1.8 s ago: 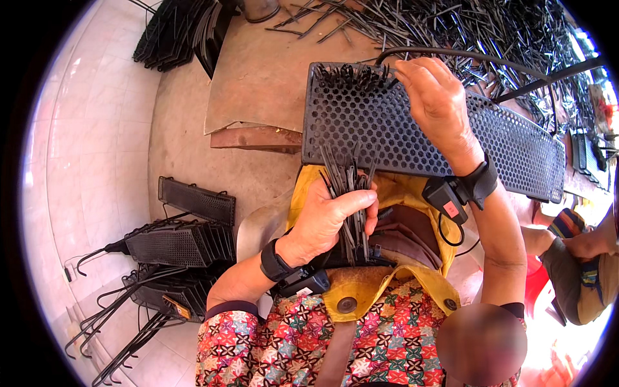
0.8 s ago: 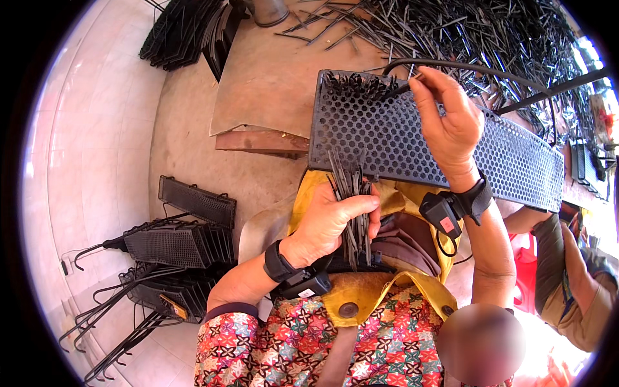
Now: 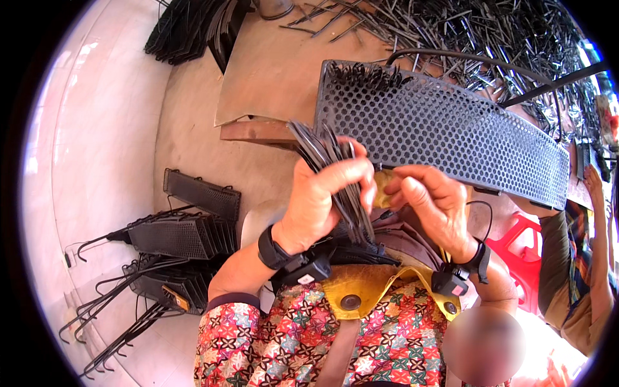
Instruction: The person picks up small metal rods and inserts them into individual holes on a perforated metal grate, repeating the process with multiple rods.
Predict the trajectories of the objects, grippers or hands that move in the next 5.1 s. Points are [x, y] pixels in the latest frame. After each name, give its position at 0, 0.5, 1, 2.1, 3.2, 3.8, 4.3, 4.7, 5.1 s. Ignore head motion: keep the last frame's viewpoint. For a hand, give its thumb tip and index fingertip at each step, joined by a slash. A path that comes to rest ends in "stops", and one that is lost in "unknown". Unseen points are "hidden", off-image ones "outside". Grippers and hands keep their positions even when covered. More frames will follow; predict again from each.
bundle of thin black rods: [334, 179] [367, 149] [357, 137] [367, 167] [364, 164] [359, 166] [345, 152] [361, 164] [362, 167]
thin black rod: hidden hidden hidden [440, 163] [429, 74] hidden hidden hidden hidden
thin black rod: hidden hidden hidden hidden [390, 153] [380, 152] [447, 93] [421, 77] [421, 77]
left hand: [359, 163]/[359, 151] [401, 165]/[382, 114] [391, 154]/[393, 145] [393, 173]/[401, 160] [393, 174]/[389, 164] [392, 174]/[390, 164] [374, 152]/[377, 147] [390, 171]/[385, 156] [391, 174]/[385, 161]
right hand: [406, 180]/[395, 171] [412, 144]/[377, 137] [414, 180]/[397, 177] [474, 144]/[475, 133] [452, 70]/[461, 59] [408, 127]/[406, 110] [476, 85]/[480, 75] [439, 72]/[448, 60] [435, 72]/[445, 60]

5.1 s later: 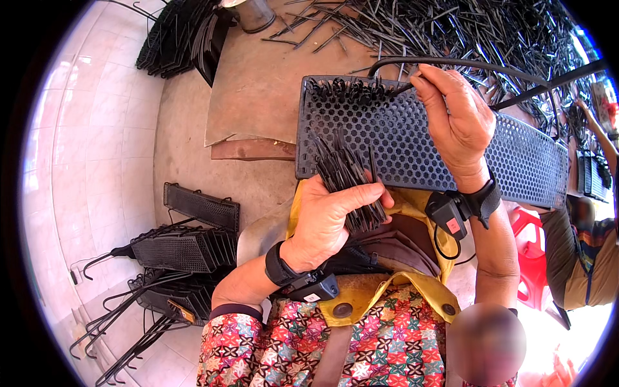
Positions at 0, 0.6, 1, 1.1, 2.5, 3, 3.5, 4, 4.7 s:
bundle of thin black rods: [348, 184] [348, 184] [359, 192] [362, 193] [348, 184] [333, 186] [325, 181] [325, 180] [338, 188]
thin black rod: [373, 167] [379, 169] [384, 174] [380, 177] [423, 92] [378, 88] hidden hidden hidden
thin black rod: hidden hidden hidden hidden [358, 103] [358, 103] [347, 93] hidden hidden
thin black rod: hidden hidden hidden hidden [389, 183] [370, 176] [361, 166] [364, 171] [421, 129]
left hand: [377, 189]/[372, 176] [376, 189]/[371, 178] [387, 203]/[390, 187] [388, 209]/[392, 193] [372, 191]/[374, 180] [360, 191]/[358, 176] [353, 183]/[350, 171] [351, 182]/[347, 169] [366, 190]/[360, 177]
right hand: [418, 83]/[426, 70] [400, 131]/[399, 112] [384, 176]/[380, 161] [383, 180]/[380, 170] [444, 86]/[452, 77] [398, 100]/[396, 95] [374, 128]/[376, 119] [372, 199]/[378, 195] [425, 121]/[432, 95]

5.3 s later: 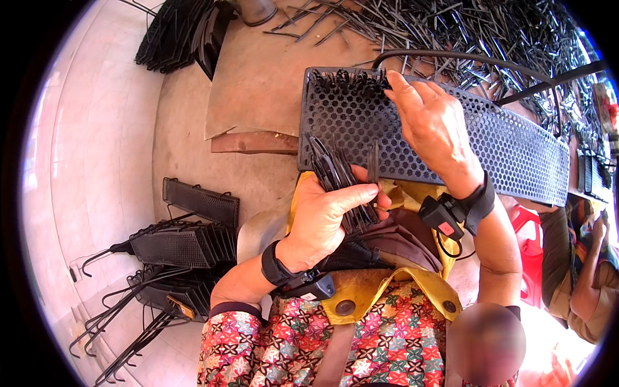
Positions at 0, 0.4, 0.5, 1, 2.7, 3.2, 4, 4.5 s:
bundle of thin black rods: [341, 186] [343, 189] [322, 179] [318, 183] [304, 184] [308, 190] [315, 190] [311, 195]
thin black rod: [375, 164] [389, 181] [400, 166] [353, 166] [312, 82] [310, 85] hidden hidden
thin black rod: hidden hidden hidden [346, 166] [333, 172] [338, 180] [352, 150] [322, 78]
left hand: [369, 187]/[366, 175] [369, 187]/[371, 178] [351, 175]/[357, 167] [342, 181]/[341, 171] [332, 191]/[330, 183] [336, 194]/[334, 185] [338, 194]/[344, 185] [334, 194]/[336, 183]
right hand: [396, 98]/[396, 76] [396, 165]/[396, 153] [419, 163]/[424, 152] [373, 201]/[380, 182] [334, 93]/[327, 83] [331, 82]/[331, 81] [361, 118]/[362, 106] [341, 84]/[335, 75]

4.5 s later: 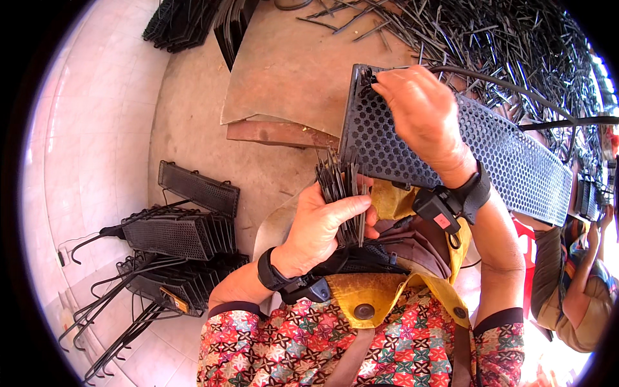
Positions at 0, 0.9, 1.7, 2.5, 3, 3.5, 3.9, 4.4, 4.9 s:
thin black rod: hidden hidden [367, 177] [386, 188] [375, 180] [391, 186] [415, 93] [393, 90] hidden
right hand: [389, 88]/[388, 79] [445, 91]/[454, 81] [381, 140]/[391, 125] [390, 182]/[395, 165] [374, 243]/[382, 228] [408, 168]/[410, 162] [435, 87]/[449, 81] [405, 100]/[405, 84] [398, 108]/[409, 99]

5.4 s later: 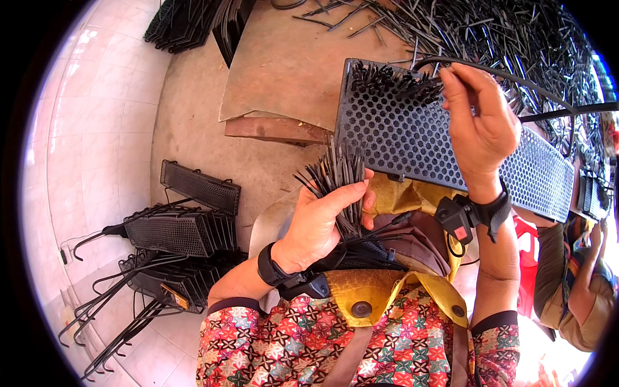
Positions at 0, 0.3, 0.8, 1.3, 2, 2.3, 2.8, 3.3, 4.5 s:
thin black rod: [422, 87] [409, 78] hidden hidden hidden hidden hidden hidden hidden
thin black rod: hidden [366, 176] [367, 174] [382, 155] [371, 78] [354, 74] hidden hidden hidden
thin black rod: hidden hidden hidden hidden hidden hidden [363, 177] [362, 179] [359, 83]
right hand: [444, 78]/[451, 72] [425, 79]/[432, 66] [406, 104]/[398, 82] [398, 135]/[403, 118] [390, 78]/[392, 65] [375, 96]/[374, 88] [382, 95]/[378, 87] [368, 112]/[380, 102] [376, 102]/[377, 87]

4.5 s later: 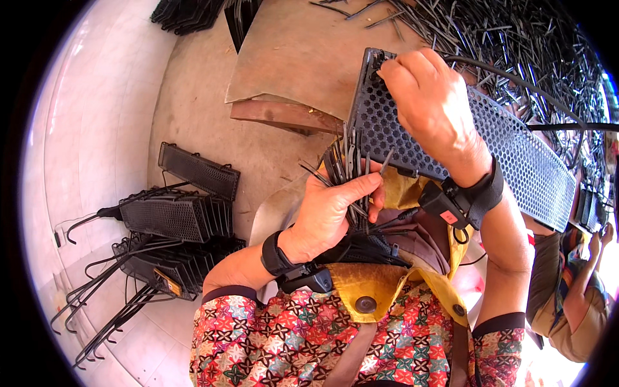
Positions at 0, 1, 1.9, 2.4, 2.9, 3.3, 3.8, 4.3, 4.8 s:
bundle of thin black rods: [348, 177] [344, 153] [318, 146] [307, 149] [345, 165] [341, 168] [340, 171] [350, 172] [366, 179]
thin black rod: [384, 165] [380, 138] [437, 139] [434, 139] [445, 117] [412, 86] [396, 82] hidden hidden
thin black rod: hidden hidden hidden hidden hidden [371, 163] [372, 164] [382, 165] [396, 186]
left hand: [375, 176]/[377, 167] [369, 151]/[374, 142] [337, 141]/[350, 118] [324, 143]/[341, 130] [368, 171]/[373, 161] [368, 176]/[367, 165] [370, 176]/[367, 169] [374, 177]/[377, 171] [389, 185]/[395, 177]
right hand: [395, 93]/[396, 78] [382, 208]/[387, 190] [479, 129]/[480, 111] [474, 133]/[477, 118] [477, 122]/[482, 107] [435, 84]/[443, 75] [412, 98]/[406, 82] [384, 154]/[390, 141] [398, 168]/[402, 136]

